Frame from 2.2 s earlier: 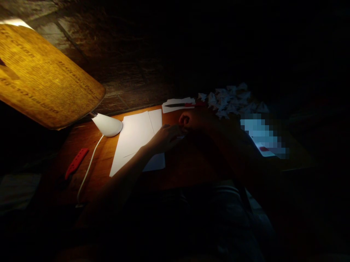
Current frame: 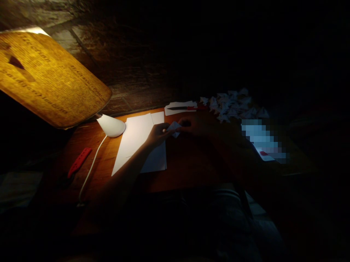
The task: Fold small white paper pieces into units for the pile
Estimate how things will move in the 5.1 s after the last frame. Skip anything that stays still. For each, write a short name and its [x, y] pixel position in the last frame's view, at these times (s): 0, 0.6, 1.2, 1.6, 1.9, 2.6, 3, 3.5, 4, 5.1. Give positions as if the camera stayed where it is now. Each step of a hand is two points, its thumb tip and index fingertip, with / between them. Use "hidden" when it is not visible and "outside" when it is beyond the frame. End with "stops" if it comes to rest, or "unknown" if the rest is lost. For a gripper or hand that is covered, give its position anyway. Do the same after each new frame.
small folded white paper: [174, 129] [175, 132] [176, 129] [177, 134] [178, 132] [180, 133] [180, 134] stops
left hand: [177, 130]/[172, 131] [178, 132]/[168, 137] [175, 127]/[167, 133] [177, 128]/[170, 133] [172, 128]/[172, 126] [176, 136]/[181, 134] [177, 136]/[180, 134] [172, 137]/[176, 135] [172, 134]/[179, 133] [173, 134]/[181, 134]
right hand: [176, 131]/[178, 130] [175, 134]/[181, 133] [179, 129]/[178, 125] [177, 132]/[179, 132] [177, 129]/[176, 125] [179, 126]/[179, 124] [181, 127]/[179, 126] [182, 126]/[183, 128] [181, 129]/[181, 128] [184, 130]/[181, 130]

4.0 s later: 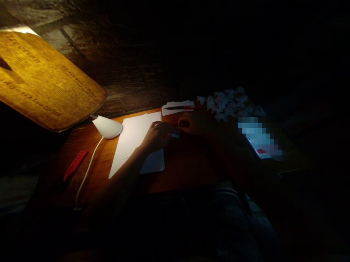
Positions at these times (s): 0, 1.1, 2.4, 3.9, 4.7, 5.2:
right hand: [178, 129]/[179, 128] [181, 130]/[179, 130] [181, 130]/[176, 130] [184, 133]/[179, 135] [180, 132]/[178, 130] [182, 131]/[179, 131]

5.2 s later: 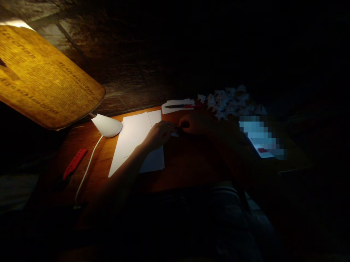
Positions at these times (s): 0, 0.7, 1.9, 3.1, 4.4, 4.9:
right hand: [182, 129]/[179, 130] [185, 129]/[180, 131] [189, 130]/[181, 132] [187, 130]/[178, 131] [183, 125]/[179, 125] [183, 126]/[177, 127]

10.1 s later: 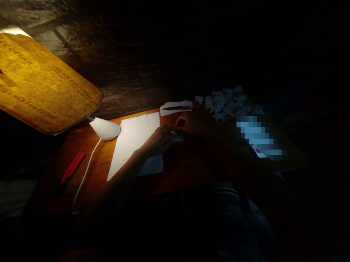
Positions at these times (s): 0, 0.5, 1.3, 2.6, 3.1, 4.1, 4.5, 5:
small folded white paper: [177, 137] [177, 136] [177, 136] [178, 138] [178, 138] [177, 138] [175, 136] [169, 127]
left hand: [173, 141]/[181, 138] [172, 140]/[180, 138] [172, 141]/[180, 138] [172, 141]/[182, 139] [172, 141]/[181, 137] [174, 141]/[180, 138] [171, 135]/[172, 129] [168, 128]/[163, 131]
right hand: [178, 130]/[176, 127] [179, 130]/[176, 127] [179, 134]/[175, 127] [179, 133]/[175, 127] [179, 134]/[175, 127] [180, 135]/[178, 130] [182, 134]/[179, 131] [170, 134]/[170, 126]

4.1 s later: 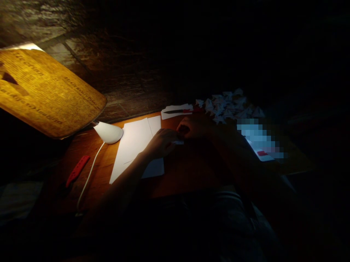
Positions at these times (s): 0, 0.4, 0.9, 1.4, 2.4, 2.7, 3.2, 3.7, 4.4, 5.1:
small folded white paper: [178, 141] [176, 139] [170, 130] [171, 131] [176, 136] [175, 137] [177, 135] [176, 136] [176, 135] [177, 133]
left hand: [175, 144]/[181, 141] [172, 138]/[173, 132] [169, 131]/[164, 134] [166, 129]/[162, 129] [171, 137]/[175, 137] [168, 135]/[174, 135] [171, 138]/[179, 139] stops
right hand: [180, 138]/[178, 133] [183, 137]/[180, 134] [171, 137]/[170, 130] [174, 133]/[171, 130] [179, 132]/[176, 129] [178, 131]/[176, 129] [179, 129]/[181, 130] [181, 134]/[181, 134] [181, 134]/[179, 134] [185, 135]/[182, 137]

